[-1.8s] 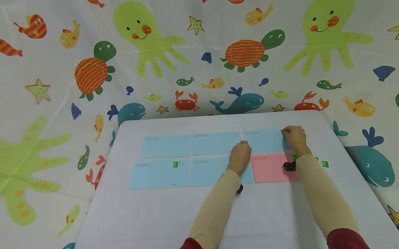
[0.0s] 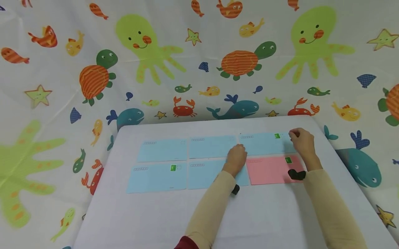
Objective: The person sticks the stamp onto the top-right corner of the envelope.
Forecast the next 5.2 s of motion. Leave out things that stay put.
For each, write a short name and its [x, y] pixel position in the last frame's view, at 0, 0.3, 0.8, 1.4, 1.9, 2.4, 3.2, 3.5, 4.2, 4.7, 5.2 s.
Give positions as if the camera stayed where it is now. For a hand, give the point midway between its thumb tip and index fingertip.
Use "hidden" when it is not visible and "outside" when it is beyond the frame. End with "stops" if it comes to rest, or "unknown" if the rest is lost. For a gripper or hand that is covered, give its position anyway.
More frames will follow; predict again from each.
left hand: [241, 153] [243, 152] [233, 148] [205, 145] [192, 147] [189, 152] stops
right hand: [287, 133] [287, 134] [289, 136] [291, 142] [297, 144] [304, 148] [324, 153] [327, 156] [326, 163] [321, 166] [319, 166]

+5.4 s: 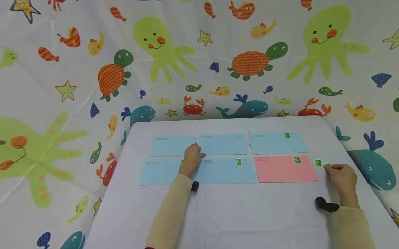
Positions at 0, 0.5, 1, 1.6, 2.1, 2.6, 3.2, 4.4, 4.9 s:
green postage stamp: [327, 165] [328, 167] [331, 167] [332, 166] [330, 164] [330, 159] [327, 158] [298, 146] [283, 140]
right hand: [330, 169] [333, 169] [336, 167] [337, 168] [332, 165] [330, 160] [328, 158] [299, 146] [284, 141]

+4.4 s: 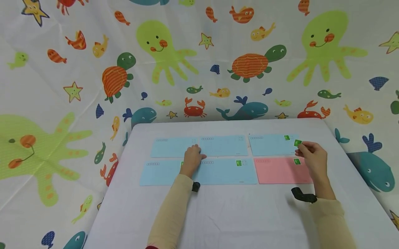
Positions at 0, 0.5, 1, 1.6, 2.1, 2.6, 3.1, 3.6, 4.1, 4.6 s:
green postage stamp: [298, 143] [284, 138] [275, 134] [267, 132] [258, 132] [249, 133] [241, 136] [239, 139] stops
right hand: [299, 144] [284, 139] [276, 134] [268, 131] [259, 131] [248, 133] [241, 137] [239, 138] [236, 138] [235, 139]

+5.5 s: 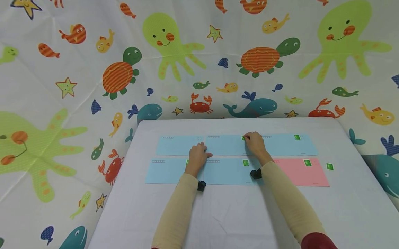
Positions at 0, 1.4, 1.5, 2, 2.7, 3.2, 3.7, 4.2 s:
right hand: [242, 138] [250, 135] [251, 135] [258, 135] [267, 138] [289, 139] [303, 140] [319, 140]

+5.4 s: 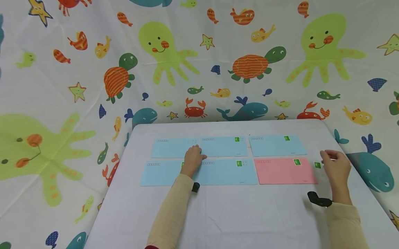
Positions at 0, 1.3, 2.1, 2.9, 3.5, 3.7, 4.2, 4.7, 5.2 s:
left hand: [200, 154] [200, 154] [199, 155] [199, 155] [199, 153] [198, 153] [193, 147] [179, 146] [163, 149]
right hand: [324, 151] [321, 164] [319, 169] [320, 168] [322, 168] stops

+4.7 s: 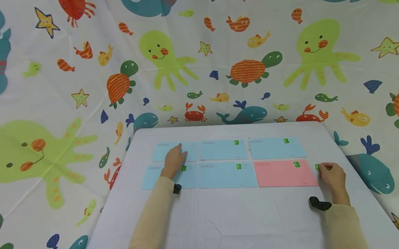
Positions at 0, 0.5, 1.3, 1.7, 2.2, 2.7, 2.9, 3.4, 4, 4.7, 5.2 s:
green postage stamp: [318, 167] [318, 167] [318, 167] [320, 166] [320, 166] [322, 163] [320, 160] [315, 156] [307, 150] [294, 145] [284, 142]
left hand: [180, 149] [164, 152] [154, 160] stops
right hand: [322, 167] [322, 166] [322, 166] [325, 166] [325, 165] [326, 163] [324, 160] [319, 155] [310, 149] [295, 145] [285, 143]

